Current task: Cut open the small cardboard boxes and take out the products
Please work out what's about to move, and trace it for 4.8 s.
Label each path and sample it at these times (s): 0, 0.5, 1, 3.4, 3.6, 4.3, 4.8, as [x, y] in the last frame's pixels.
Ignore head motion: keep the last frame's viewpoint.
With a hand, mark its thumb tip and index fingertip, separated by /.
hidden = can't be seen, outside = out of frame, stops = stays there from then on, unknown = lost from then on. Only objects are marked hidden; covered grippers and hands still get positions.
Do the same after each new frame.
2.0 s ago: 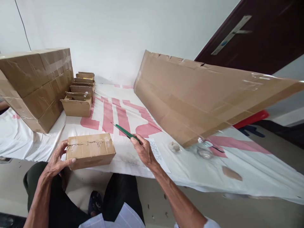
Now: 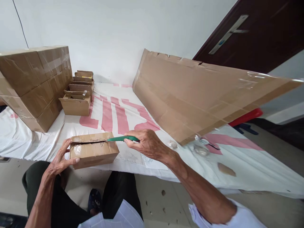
pack of wet wipes: hidden hidden hidden hidden [94, 147] [99, 131] [91, 105]
right hand: [128, 140]/[131, 146] [131, 140]/[130, 135] [110, 140]/[112, 131] unknown

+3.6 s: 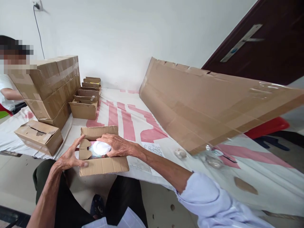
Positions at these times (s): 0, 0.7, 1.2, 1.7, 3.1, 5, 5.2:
small cardboard box: [102, 154] [104, 152] [104, 152] [104, 152] [104, 152] [102, 150] [96, 143]
pack of wet wipes: [100, 149] [107, 134] [101, 108] [98, 115] [110, 110] [89, 120] [89, 120]
left hand: [88, 163]/[86, 135] [102, 144]/[99, 121] [95, 118]/[87, 101] [96, 121]/[93, 111] [107, 116]/[102, 109] [113, 178]/[115, 166] [107, 167]/[107, 157]
right hand: [105, 154]/[95, 143] [111, 132]/[103, 119] [118, 108]/[110, 104] [110, 109]/[103, 111] [136, 114]/[116, 112] [114, 128]/[111, 134] unknown

